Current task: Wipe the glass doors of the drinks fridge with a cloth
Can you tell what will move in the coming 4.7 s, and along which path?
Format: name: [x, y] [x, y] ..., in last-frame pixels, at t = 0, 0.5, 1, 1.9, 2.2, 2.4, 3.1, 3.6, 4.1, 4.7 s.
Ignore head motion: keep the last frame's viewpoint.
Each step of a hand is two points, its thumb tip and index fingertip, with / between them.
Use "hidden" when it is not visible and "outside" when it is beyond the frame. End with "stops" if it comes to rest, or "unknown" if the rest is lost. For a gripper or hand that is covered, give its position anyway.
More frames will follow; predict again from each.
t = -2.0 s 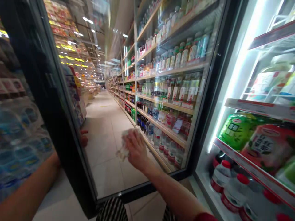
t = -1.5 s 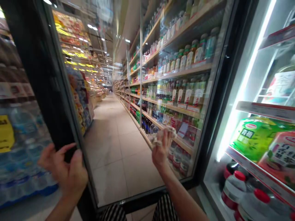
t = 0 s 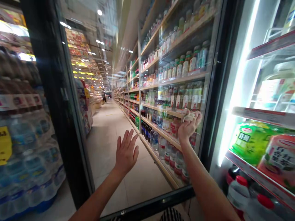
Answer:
crumpled white cloth: [191, 118] [177, 108] [157, 112] [167, 139] [150, 152] [185, 142] [122, 140] [105, 105] [135, 88] [200, 81]
left hand: [136, 146]/[139, 135] [137, 147]/[140, 136] [137, 147]/[140, 137] [136, 154]/[139, 143] [135, 164]/[139, 152] [134, 171]/[139, 159] [107, 164]/[102, 150] [92, 144]/[83, 129] [117, 107]/[108, 89] [142, 94]/[142, 78]
right hand: [179, 123]/[186, 113] [171, 115]/[175, 105] [156, 119]/[154, 110] [163, 146]/[160, 138] [156, 158]/[150, 151] [171, 152]/[170, 142] [122, 152]/[114, 147] [100, 126]/[91, 118] [140, 96]/[133, 86] [184, 84]/[188, 73]

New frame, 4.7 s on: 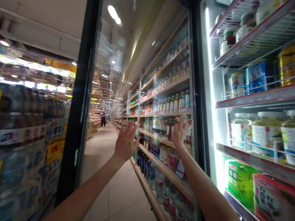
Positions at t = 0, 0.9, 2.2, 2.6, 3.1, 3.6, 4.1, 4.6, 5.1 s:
crumpled white cloth: [184, 125] [149, 110] [174, 148] [170, 150] [151, 171] [129, 146] [120, 186] [114, 185] [124, 154]
left hand: [140, 136]/[141, 125] [151, 118]/[156, 110] [175, 156]/[181, 152] [169, 158]/[176, 153] [151, 174]/[160, 170] [131, 166]/[140, 158] [113, 199]/[125, 192] [110, 190]/[122, 183] [126, 172]/[134, 164]
right hand: [173, 127]/[175, 118] [169, 136]/[169, 128] [191, 161]/[191, 152] [187, 165]/[188, 155] [169, 167]/[169, 155] [159, 171]/[157, 159] [150, 174]/[148, 162] [144, 179]/[141, 167] [150, 182]/[148, 169]

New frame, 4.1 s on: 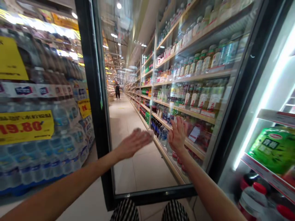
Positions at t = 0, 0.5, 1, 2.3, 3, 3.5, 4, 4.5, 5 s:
crumpled white cloth: [143, 135] [138, 133] [146, 109] [177, 133] [201, 138] [201, 132] [186, 125] [180, 124] [192, 113]
left hand: [138, 143]/[148, 140] [135, 136]/[145, 133] [149, 125]/[158, 119] [142, 137]/[141, 126] stops
right hand: [171, 130]/[171, 120] [165, 133]/[164, 123] [172, 136]/[172, 125] [175, 140]/[177, 130] [189, 141]/[193, 132] [194, 139]/[200, 129] [189, 132]/[190, 123] [187, 127]/[185, 118] [195, 115]/[195, 105]

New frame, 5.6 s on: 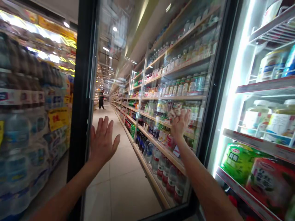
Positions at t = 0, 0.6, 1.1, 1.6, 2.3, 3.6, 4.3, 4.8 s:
crumpled white cloth: [179, 114] [153, 109] [155, 80] [149, 75] [200, 94] [177, 127] [172, 135] [185, 141]
left hand: [119, 135]/[114, 120] [120, 116]/[116, 99] [109, 100]/[104, 82] [121, 87]/[115, 68] [154, 96]/[153, 81] [163, 127]/[165, 114] [158, 136]/[162, 124] [154, 145]/[158, 133]
right hand: [176, 120]/[180, 111] [155, 112]/[154, 101] [147, 89]/[149, 78] [141, 83]/[140, 72] [192, 97]/[196, 90] [180, 129]/[180, 120] [174, 139]/[173, 130] [180, 146]/[183, 137]

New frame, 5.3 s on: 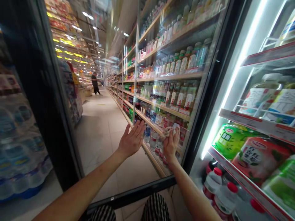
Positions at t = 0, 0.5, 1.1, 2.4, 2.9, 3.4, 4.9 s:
crumpled white cloth: [171, 131] [156, 142] [157, 122] [84, 110] [69, 50] [92, 48] [127, 35]
left hand: [142, 137]/[146, 126] [138, 146]/[145, 136] [118, 142]/[119, 129] [72, 134]/[54, 116] [57, 101]/[27, 72] [81, 74]/[55, 37] [143, 50]/[144, 37]
right hand: [169, 138]/[171, 129] [160, 144]/[159, 135] [152, 133]/[151, 123] [89, 115]/[76, 105] [70, 76]/[56, 57] [102, 54]/[91, 32] [171, 94]/[179, 81]

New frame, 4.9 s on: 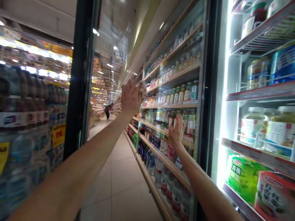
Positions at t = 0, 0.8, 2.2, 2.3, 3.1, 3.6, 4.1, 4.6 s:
crumpled white cloth: [138, 92] [138, 115] [136, 165] [133, 155] [134, 152] [134, 159] [136, 162] [145, 146]
left hand: [148, 99]/[148, 91] [145, 126]/[150, 119] [139, 165]/[149, 161] [137, 160]/[147, 156] [137, 158]/[145, 152] [135, 164]/[139, 154] [139, 166]/[136, 151] [141, 152]/[143, 142]
right hand: [171, 126]/[176, 116] [170, 133]/[173, 123] [158, 151]/[156, 141] [158, 152]/[155, 142] [155, 158]/[155, 147] [138, 170]/[137, 157] [140, 160]/[141, 155] [146, 157]/[144, 145]

